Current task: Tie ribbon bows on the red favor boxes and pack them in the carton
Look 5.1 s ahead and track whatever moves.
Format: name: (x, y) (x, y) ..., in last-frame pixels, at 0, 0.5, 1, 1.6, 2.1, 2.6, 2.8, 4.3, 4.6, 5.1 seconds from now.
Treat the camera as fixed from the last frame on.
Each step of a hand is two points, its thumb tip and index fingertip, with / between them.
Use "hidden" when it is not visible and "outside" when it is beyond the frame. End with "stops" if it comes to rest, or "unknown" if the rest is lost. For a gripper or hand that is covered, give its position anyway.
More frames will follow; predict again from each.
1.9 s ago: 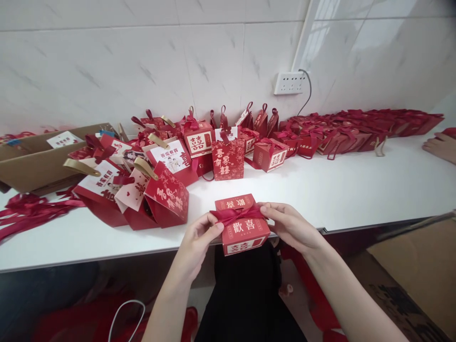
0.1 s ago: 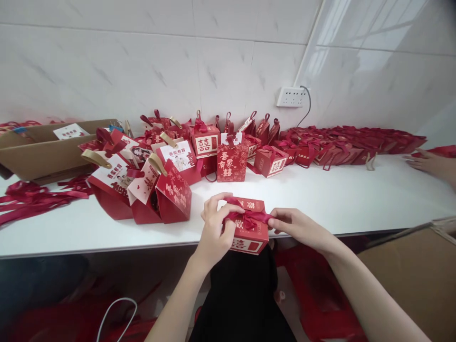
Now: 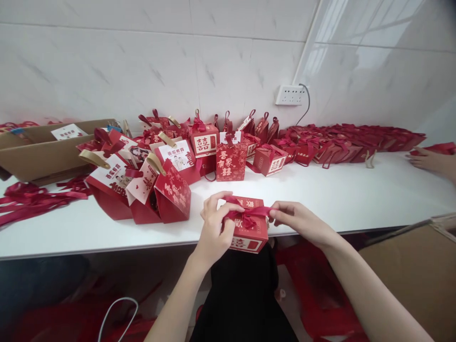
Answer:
red favor box with double-happiness label and ribbon bow: (247, 225) (246, 225) (245, 224) (243, 222) (244, 222) (245, 222) (246, 221) (243, 215) (245, 215) (244, 219)
left hand: (227, 219)/(242, 213) (227, 217)/(249, 207) (228, 217)/(247, 204) (228, 212)/(222, 223) (229, 209)/(224, 222) (227, 212)/(221, 224) (228, 213)/(222, 224) (228, 208)/(224, 214) (230, 206)/(224, 217) (229, 211)/(228, 209)
right hand: (267, 211)/(271, 221) (245, 188)/(249, 192) (251, 219)/(260, 228) (260, 226)/(264, 215) (254, 217)/(264, 227) (261, 211)/(266, 221) (263, 212)/(268, 220) (258, 204)/(266, 212) (260, 206)/(273, 213) (258, 189)/(264, 198)

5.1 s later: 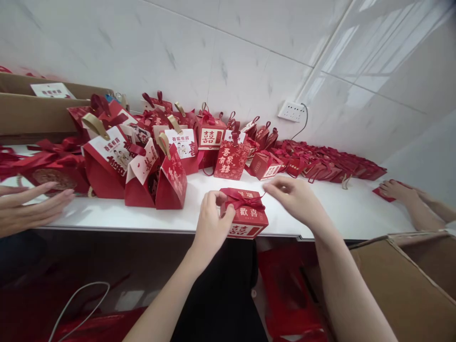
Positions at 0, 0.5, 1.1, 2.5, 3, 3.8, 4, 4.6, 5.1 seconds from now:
left hand: (229, 204)/(229, 202) (233, 209)/(245, 203) (233, 208)/(249, 203) (234, 207)/(250, 199) (233, 207)/(247, 194) (234, 208)/(249, 200) (234, 208)/(250, 201) (233, 207)/(249, 200) (229, 198)/(223, 204)
right hand: (262, 186)/(265, 196) (244, 190)/(248, 196) (266, 203)/(263, 201) (267, 198)/(265, 203) (255, 192)/(252, 186) (246, 189)/(249, 189) (247, 185)/(247, 184) (250, 179)/(249, 181) (262, 210)/(261, 205)

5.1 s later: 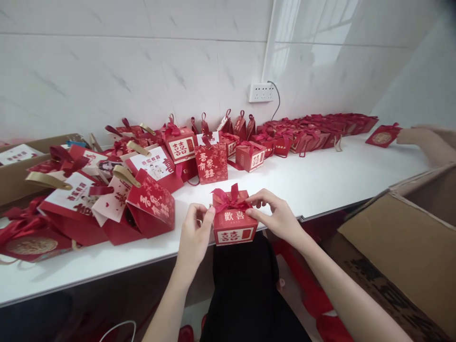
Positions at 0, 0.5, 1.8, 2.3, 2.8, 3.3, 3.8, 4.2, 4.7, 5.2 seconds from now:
red favor box with double-happiness label and ribbon bow: (234, 218) (236, 218) (241, 219) (241, 220) (240, 220) (241, 220) (240, 219) (240, 218) (244, 220) (244, 221)
left hand: (211, 208)/(208, 215) (214, 209)/(212, 223) (239, 206)/(242, 205) (240, 207)/(243, 206) (239, 206)/(242, 205) (240, 207)/(240, 206) (240, 208)/(240, 208) (238, 205)/(241, 208) (241, 201)/(241, 209) (245, 201)/(243, 209)
right hand: (248, 209)/(246, 204) (250, 196)/(251, 207) (253, 208)/(246, 209) (251, 204)/(254, 212) (246, 198)/(251, 207) (245, 202)/(248, 208) (245, 201)/(249, 209) (245, 199)/(251, 209) (251, 205)/(264, 217) (252, 200)/(256, 211)

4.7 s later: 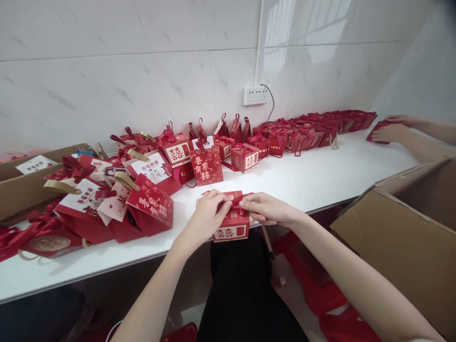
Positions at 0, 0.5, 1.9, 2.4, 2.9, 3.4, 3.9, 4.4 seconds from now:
red favor box with double-happiness label and ribbon bow: (232, 218) (233, 218) (228, 212) (227, 208) (229, 205) (228, 207) (230, 209) (217, 206)
left hand: (230, 200)/(230, 208) (234, 200)/(232, 207) (209, 205)/(207, 213) (211, 210)/(211, 213) (213, 199)/(205, 220) (212, 202)/(205, 218) (212, 208)/(206, 219) (192, 210)/(182, 203)
right hand: (237, 204)/(250, 214) (239, 199)/(243, 209) (245, 201)/(241, 205) (250, 204)/(238, 205) (242, 193)/(254, 210) (239, 199)/(249, 208) (242, 194)/(248, 206) (247, 230)/(243, 231)

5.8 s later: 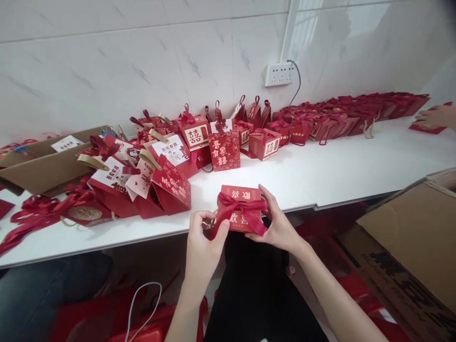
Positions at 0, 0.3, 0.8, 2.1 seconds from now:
red favor box with double-happiness label and ribbon bow: (240, 209) (247, 209) (322, 193) hidden
left hand: (224, 220)/(215, 219) (228, 229)/(223, 240) (271, 258)/(266, 268) outside
right hand: (245, 235)/(258, 183) (252, 234)/(267, 183) (366, 198)/(321, 190) unknown

